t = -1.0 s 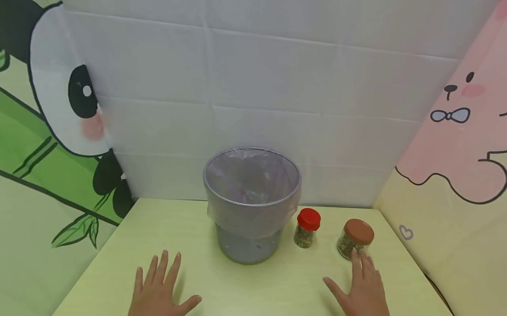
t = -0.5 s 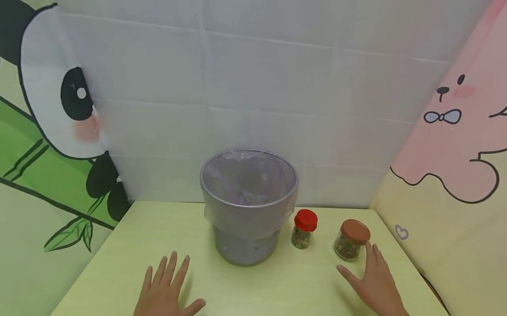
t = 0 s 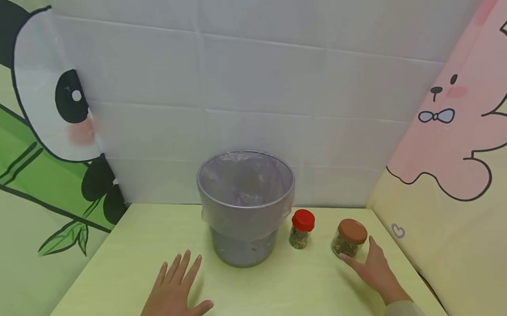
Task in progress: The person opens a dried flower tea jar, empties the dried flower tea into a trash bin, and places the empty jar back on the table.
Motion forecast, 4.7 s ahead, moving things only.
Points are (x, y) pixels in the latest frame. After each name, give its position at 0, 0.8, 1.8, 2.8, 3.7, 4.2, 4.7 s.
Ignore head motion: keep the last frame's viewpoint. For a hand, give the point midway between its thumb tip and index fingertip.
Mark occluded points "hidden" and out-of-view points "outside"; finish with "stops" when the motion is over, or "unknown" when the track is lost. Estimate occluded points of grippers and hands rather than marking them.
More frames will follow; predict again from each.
clear jar for dried flower tea: (346, 243) (347, 243) (347, 243) hidden (338, 245) (323, 246) (308, 253)
round brown jar lid: (353, 231) (352, 231) (352, 232) hidden (346, 233) (331, 233) (313, 238)
left hand: (200, 277) (207, 273) (188, 193) (198, 181) stops
right hand: (349, 243) (343, 238) (338, 234) unknown

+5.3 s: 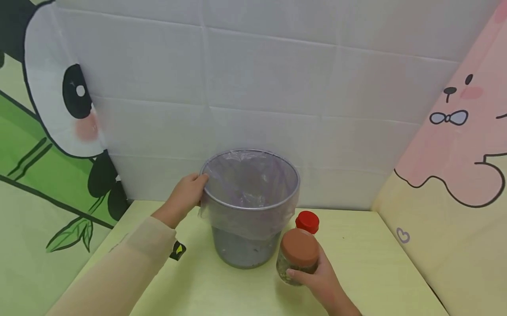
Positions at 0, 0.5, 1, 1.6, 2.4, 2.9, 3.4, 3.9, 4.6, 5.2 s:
clear jar for dried flower tea: (296, 261) (285, 264) (279, 268) (280, 268) (281, 279) (280, 280) (280, 279) (278, 283) (278, 274) (279, 275)
round brown jar lid: (300, 246) (288, 248) (282, 252) (282, 252) (277, 257) (270, 264) (266, 273) (264, 281) (265, 270) (264, 271)
left hand: (202, 180) (201, 180) (199, 178) (206, 188) (269, 246) (273, 258) (274, 275) (272, 281) (269, 261) (271, 263)
right hand: (287, 249) (277, 251) (271, 254) (270, 254) (268, 261) (260, 267) (258, 275) (256, 280) (253, 271) (254, 269)

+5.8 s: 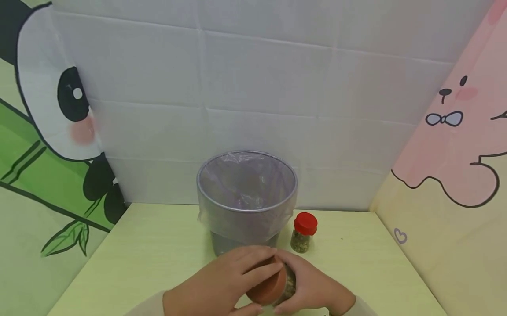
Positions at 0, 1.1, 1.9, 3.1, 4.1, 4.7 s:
clear jar for dried flower tea: (282, 284) (276, 275) (276, 277) (277, 287) (278, 277) (300, 271)
round brown jar lid: (265, 281) (260, 270) (259, 273) (259, 285) (202, 270) (190, 270)
left hand: (267, 282) (265, 266) (265, 269) (269, 279) (209, 257) (197, 260)
right hand: (258, 278) (250, 271) (250, 273) (247, 283) (267, 272) (287, 260)

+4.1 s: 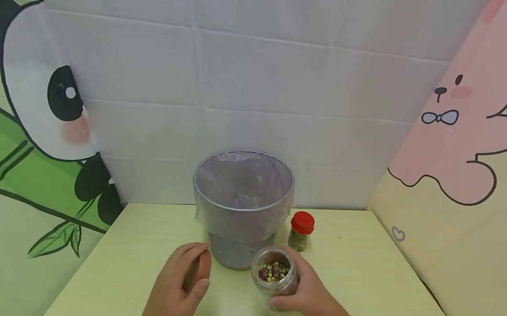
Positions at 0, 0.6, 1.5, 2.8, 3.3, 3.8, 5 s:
clear jar for dried flower tea: (275, 276) (296, 270) (305, 267) (315, 261) (316, 261) (317, 262) (322, 264)
round brown jar lid: (198, 271) (187, 270) (176, 256) (185, 243) stops
left hand: (206, 258) (194, 260) (181, 248) (189, 242) (190, 245) (184, 226) (188, 163)
right hand: (264, 271) (284, 259) (294, 255) (305, 250) (306, 250) (307, 251) (311, 252)

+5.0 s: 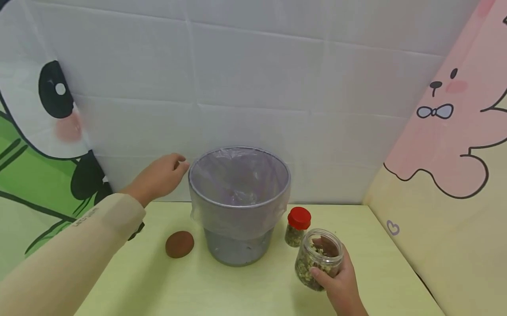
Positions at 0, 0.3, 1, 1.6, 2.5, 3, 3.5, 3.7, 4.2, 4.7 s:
clear jar for dried flower tea: (318, 259) (318, 260) (317, 261) (315, 260) (316, 260) (315, 245) (317, 226) (317, 218) (319, 195) (315, 174)
right hand: (308, 248) (307, 248) (306, 248) (304, 249) (306, 249) (305, 235) (306, 215) (306, 207) (307, 185) (303, 166)

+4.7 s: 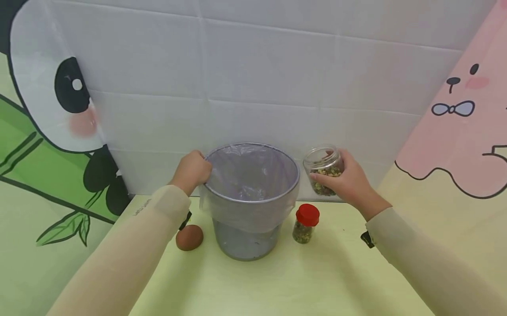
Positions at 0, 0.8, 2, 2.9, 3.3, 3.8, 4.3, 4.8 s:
clear jar for dried flower tea: (325, 171) (316, 153) (311, 155) (311, 154) (308, 151) (308, 149) (305, 147) (304, 146)
right hand: (313, 163) (303, 150) (297, 157) (297, 156) (297, 152) (297, 150) stops

